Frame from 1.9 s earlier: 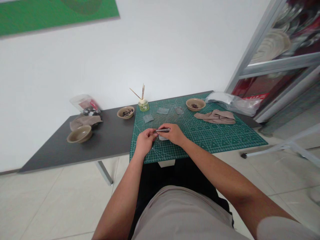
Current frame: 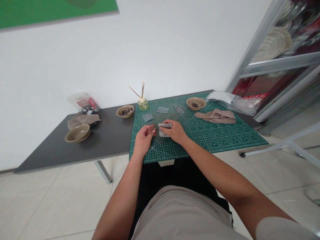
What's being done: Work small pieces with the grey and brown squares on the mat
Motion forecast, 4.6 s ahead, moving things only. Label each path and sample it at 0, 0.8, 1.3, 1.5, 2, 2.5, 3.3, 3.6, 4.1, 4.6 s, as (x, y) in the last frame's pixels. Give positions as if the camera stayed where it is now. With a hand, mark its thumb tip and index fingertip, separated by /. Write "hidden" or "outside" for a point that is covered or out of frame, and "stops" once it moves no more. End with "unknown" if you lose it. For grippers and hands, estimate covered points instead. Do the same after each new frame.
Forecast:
small dark brown piece: (154, 130) (154, 132) (154, 132) (155, 132) (154, 132) (154, 132) (154, 131) (153, 136) (158, 136) (158, 136)
left hand: (155, 130)/(155, 127) (156, 134)/(155, 132) (156, 134)/(155, 133) (156, 134)/(155, 133) (157, 134)/(155, 133) (156, 134)/(155, 133) (155, 134)/(154, 130) (157, 135)/(158, 132) (161, 136)/(163, 132) (163, 136)/(163, 131)
right hand: (160, 128)/(161, 127) (158, 132)/(158, 131) (158, 133)/(158, 132) (158, 132)/(158, 132) (158, 133)/(158, 132) (158, 133)/(158, 131) (158, 132)/(159, 128) (158, 133)/(158, 131) (164, 132)/(162, 132) (163, 133)/(162, 135)

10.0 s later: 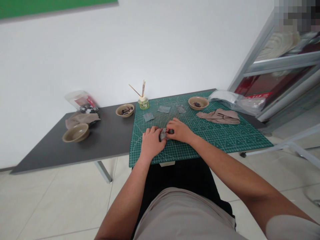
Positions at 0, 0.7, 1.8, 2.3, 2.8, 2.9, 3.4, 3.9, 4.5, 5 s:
grey sandpaper square: (164, 134) (164, 134) (165, 134) (166, 132) (167, 132) (167, 132) (168, 124) (165, 123) (167, 123) (169, 125)
small dark brown piece: (160, 137) (160, 136) (160, 137) (159, 136) (158, 135) (156, 134) (153, 134) stops
left hand: (165, 137)/(163, 130) (165, 138)/(163, 131) (165, 138)/(163, 130) (163, 135)/(163, 128) (162, 135)/(163, 132) (161, 133)/(162, 130) (153, 134)/(159, 130) (155, 132)/(154, 130) stops
right hand: (165, 134)/(168, 134) (165, 132)/(167, 133) (165, 133)/(166, 134) (166, 130)/(164, 125) (166, 137)/(170, 129) (167, 132)/(169, 127) (171, 125)/(168, 119) (167, 125)/(167, 123) (166, 126)/(165, 118) (165, 126)/(164, 125)

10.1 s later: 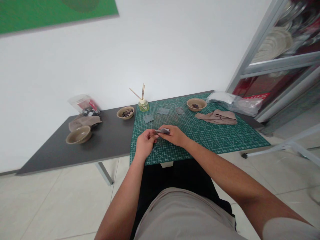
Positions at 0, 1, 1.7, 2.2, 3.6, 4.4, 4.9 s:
right hand: (159, 135)/(158, 134) (159, 134)/(160, 134) (161, 130)/(163, 130) (160, 133)/(163, 134) (159, 134)/(160, 133) (159, 134)/(162, 135) (162, 129)/(165, 131)

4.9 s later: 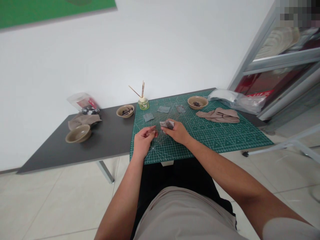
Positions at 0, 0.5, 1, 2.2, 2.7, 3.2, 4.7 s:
grey sandpaper square: (166, 125) (167, 124) (165, 125) (164, 128) (164, 128) (163, 128) (166, 133)
small dark brown piece: (154, 131) (154, 132) (154, 131) (155, 131) (155, 132) (154, 130) (161, 135)
left hand: (156, 131)/(155, 127) (158, 135)/(156, 129) (156, 136)/(157, 128) (160, 135)/(156, 130) (159, 135)/(158, 130) (155, 132)/(155, 128) (162, 136)/(166, 129)
right hand: (162, 128)/(166, 130) (163, 128)/(165, 129) (163, 128)/(166, 130) (160, 132)/(161, 132) (160, 133)/(162, 133) (162, 128)/(163, 119) (169, 135)/(167, 135)

